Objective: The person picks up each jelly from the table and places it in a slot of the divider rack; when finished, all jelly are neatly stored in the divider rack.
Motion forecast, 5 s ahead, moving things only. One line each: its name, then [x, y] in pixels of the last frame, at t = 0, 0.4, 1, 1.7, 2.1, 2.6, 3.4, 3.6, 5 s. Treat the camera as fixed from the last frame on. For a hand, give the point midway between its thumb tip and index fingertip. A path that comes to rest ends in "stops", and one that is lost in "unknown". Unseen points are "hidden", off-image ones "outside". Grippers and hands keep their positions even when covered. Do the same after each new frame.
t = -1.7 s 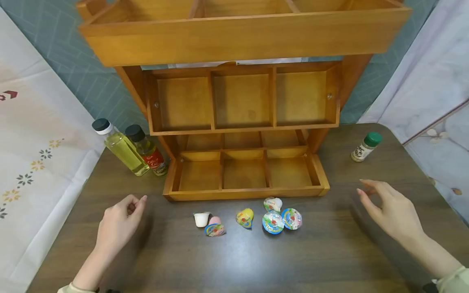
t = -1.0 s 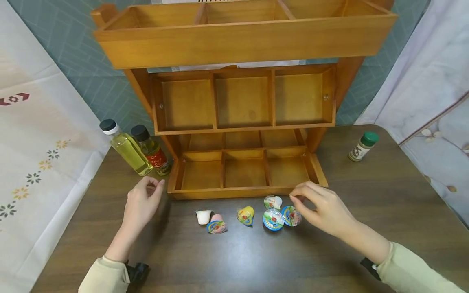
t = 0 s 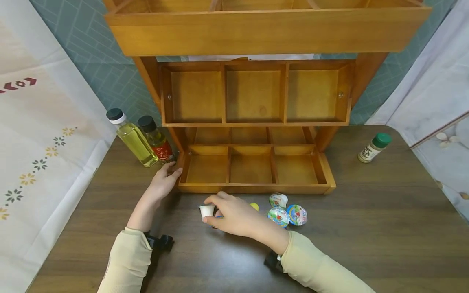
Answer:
white jelly cup: [207, 211] [198, 211] [194, 212] [192, 212] [203, 216] [211, 187] [202, 164] stops
right hand: [202, 212] [196, 209] [191, 212] [191, 213] [201, 216] [206, 189] [200, 165] [197, 165] [205, 167]

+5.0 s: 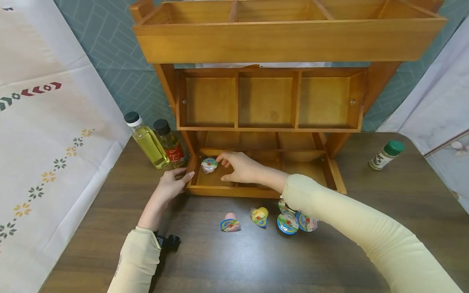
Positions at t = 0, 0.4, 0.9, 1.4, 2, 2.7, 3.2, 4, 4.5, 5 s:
pink jelly cup: [230, 223] [230, 223] [230, 223] [228, 227] [225, 232] [226, 221] [229, 198] [224, 172] [224, 174] [221, 177]
right hand: [216, 170] [221, 193] [227, 219] [223, 230] [221, 229] [222, 222] [225, 201] [218, 174] [220, 176] [216, 178]

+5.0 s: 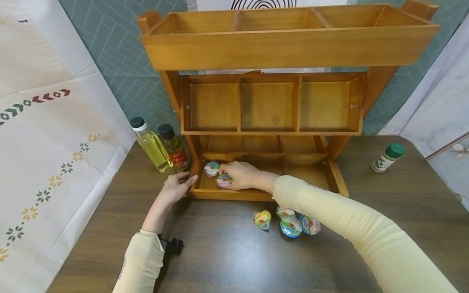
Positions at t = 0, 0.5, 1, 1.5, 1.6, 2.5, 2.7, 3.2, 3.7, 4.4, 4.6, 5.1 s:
yellow jelly cup: [262, 220] [262, 220] [262, 220] [262, 220] [262, 220] [263, 223] [261, 225] [259, 226] [262, 217] [284, 187] [280, 176] [266, 170]
right hand: [219, 181] [223, 181] [230, 186] [250, 209] [255, 214] [259, 223] [256, 224] [254, 226] [257, 220] [277, 190] [273, 178] [259, 173]

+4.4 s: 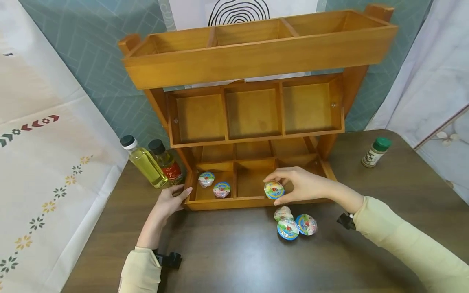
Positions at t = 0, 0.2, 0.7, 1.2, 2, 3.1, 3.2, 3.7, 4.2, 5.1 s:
yellow jelly cup: [274, 190] [270, 179] [257, 175] [252, 176] [248, 175] stops
right hand: [268, 193] [264, 182] [251, 178] [247, 178] [244, 177] [274, 192] [277, 200] [281, 221] [282, 232] [280, 230]

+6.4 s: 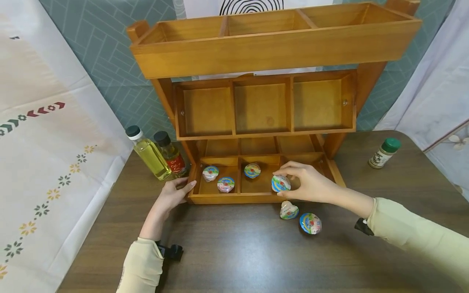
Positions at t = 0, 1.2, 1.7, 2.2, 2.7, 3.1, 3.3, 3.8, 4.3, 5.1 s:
blue-lidded jelly cup: [281, 184] [270, 181] stops
cream jelly cup: [289, 211] [289, 211] [289, 211] [289, 211] [289, 211] [287, 214] [286, 214] [282, 214] [279, 214] [293, 201]
right hand: [275, 186] [265, 183] [265, 181] [272, 189] [286, 208] [291, 215] [291, 215] [280, 216] [276, 213] [288, 203]

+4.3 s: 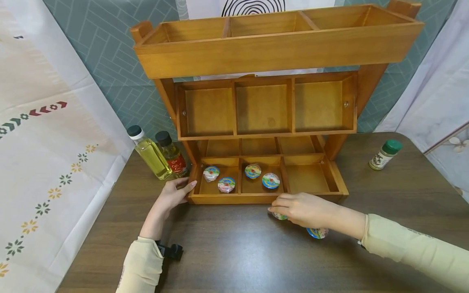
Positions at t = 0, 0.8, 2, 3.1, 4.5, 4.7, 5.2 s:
cream jelly cup: [279, 214] [294, 201] [301, 172] [296, 170] stops
right hand: [277, 214] [288, 204] [296, 172] [293, 170] [318, 212] [315, 220] [310, 230]

